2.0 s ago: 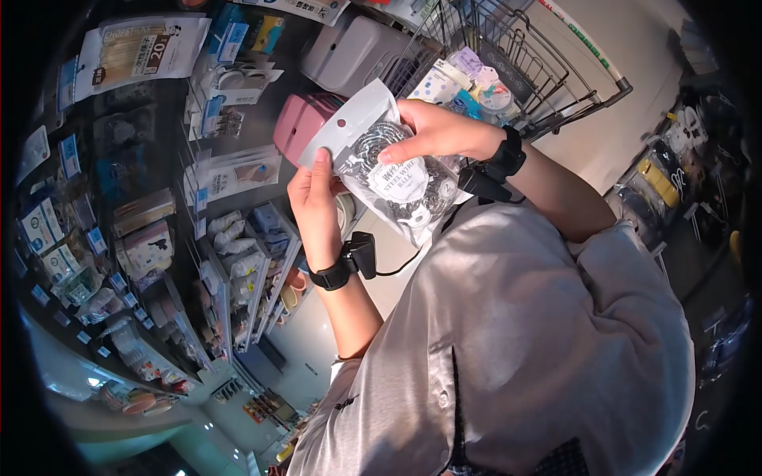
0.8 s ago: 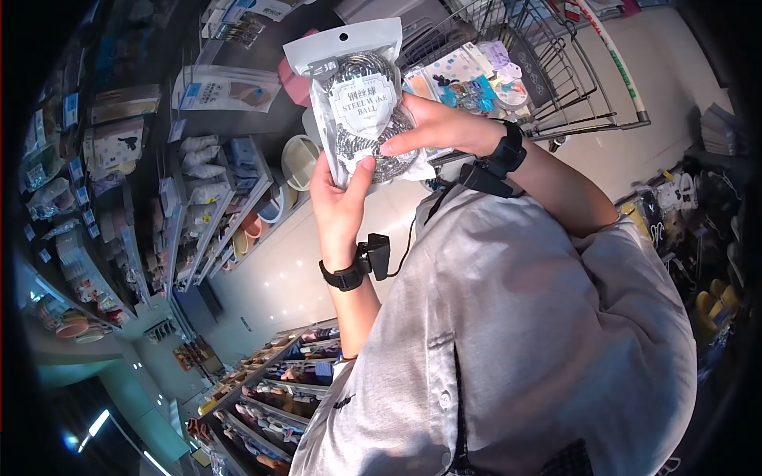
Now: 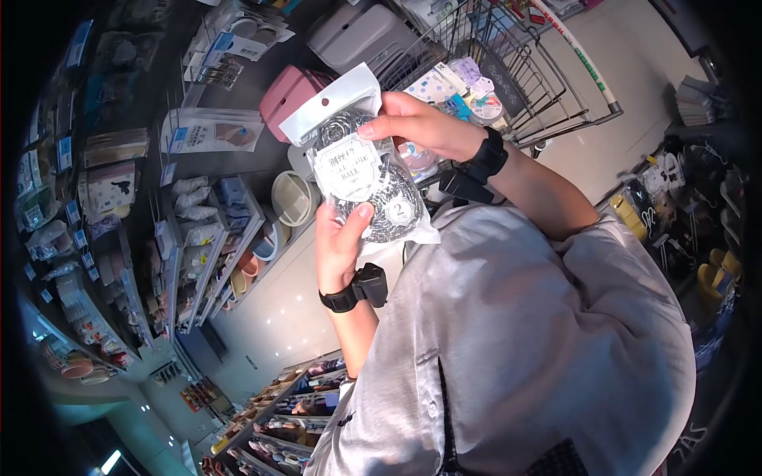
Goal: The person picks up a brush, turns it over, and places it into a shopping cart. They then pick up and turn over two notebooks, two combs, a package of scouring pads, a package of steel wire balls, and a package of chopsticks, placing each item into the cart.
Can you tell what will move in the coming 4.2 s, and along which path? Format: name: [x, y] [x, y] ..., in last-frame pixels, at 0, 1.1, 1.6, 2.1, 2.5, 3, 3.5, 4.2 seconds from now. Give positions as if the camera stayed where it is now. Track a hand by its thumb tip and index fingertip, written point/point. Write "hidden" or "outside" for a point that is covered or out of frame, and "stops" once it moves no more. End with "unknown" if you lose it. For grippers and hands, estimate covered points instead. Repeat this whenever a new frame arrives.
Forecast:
white package of steel wire balls: [357, 164] [378, 146] [373, 153] [345, 160] [316, 169] [272, 169] [266, 194] [249, 223]
left hand: [367, 205]/[361, 179] [367, 173]/[364, 137] [376, 177]/[386, 155] [344, 208]/[357, 163] [300, 193]/[308, 166] [273, 174]/[268, 160] [246, 182]/[254, 188] [227, 222]/[239, 221]
right hand: [364, 131]/[343, 120] [360, 114]/[356, 66] [356, 111]/[348, 84] [342, 106]/[329, 96] [309, 148]/[297, 127] [270, 164]/[272, 147] [262, 186]/[264, 174] [251, 227]/[253, 213]

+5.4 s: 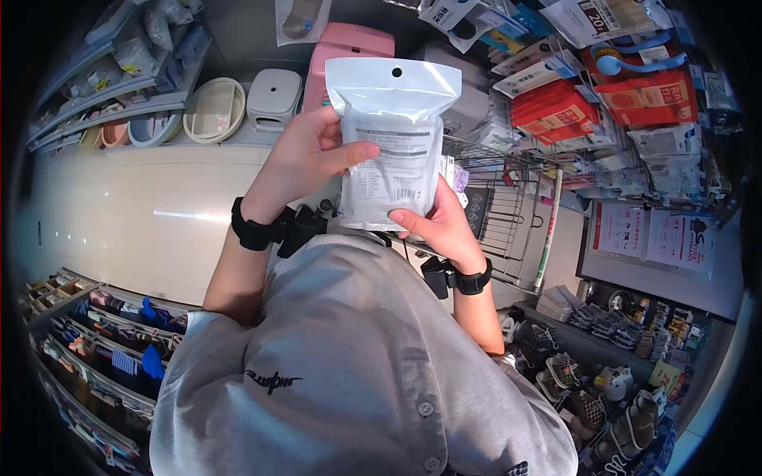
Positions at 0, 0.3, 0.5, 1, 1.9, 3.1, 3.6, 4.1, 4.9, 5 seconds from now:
white package of steel wire balls: [391, 145] [433, 180] [451, 201] [490, 239] [432, 131] [405, 225] [387, 223] [391, 218] hidden hidden
left hand: [374, 150]/[374, 125] [423, 192]/[422, 152] [454, 204]/[449, 177] [486, 214]/[479, 203] [432, 105]/[449, 119] [399, 223]/[390, 225] [376, 231]/[368, 223] [377, 220]/[371, 218] [519, 26]/[528, 24] [575, 0]/outside
right hand: [395, 213]/[401, 169] [432, 239]/[435, 203] [452, 260]/[454, 218] [502, 281]/[499, 248] [461, 203]/[475, 173] [411, 234]/[419, 224] [395, 233]/[393, 229] [409, 221]/[406, 227] [611, 116]/[609, 106] [636, 83]/[639, 74]

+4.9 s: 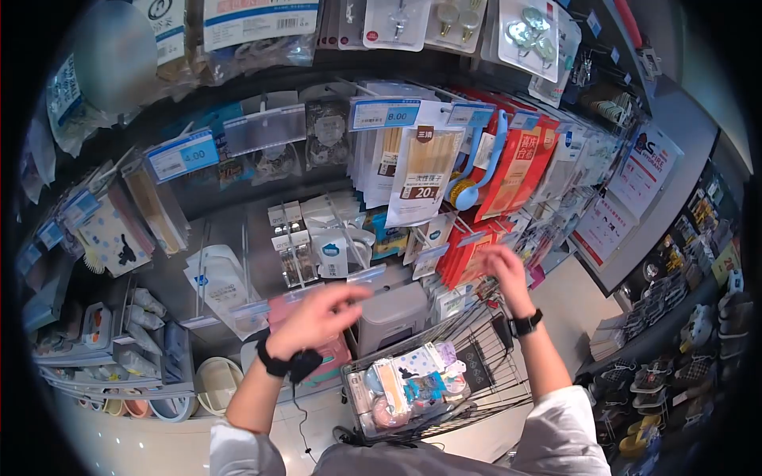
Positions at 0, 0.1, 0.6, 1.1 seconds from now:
package of wooden chopsticks: [424, 165] [424, 165] [454, 184] [517, 318]
left hand: [360, 313]/[367, 296] [377, 247]/[375, 221] [439, 210]/[434, 198] [473, 373]/[470, 348]
right hand: [489, 258]/[483, 251] [483, 218]/[481, 200] [463, 204]/[459, 196] [533, 343]/[524, 319]

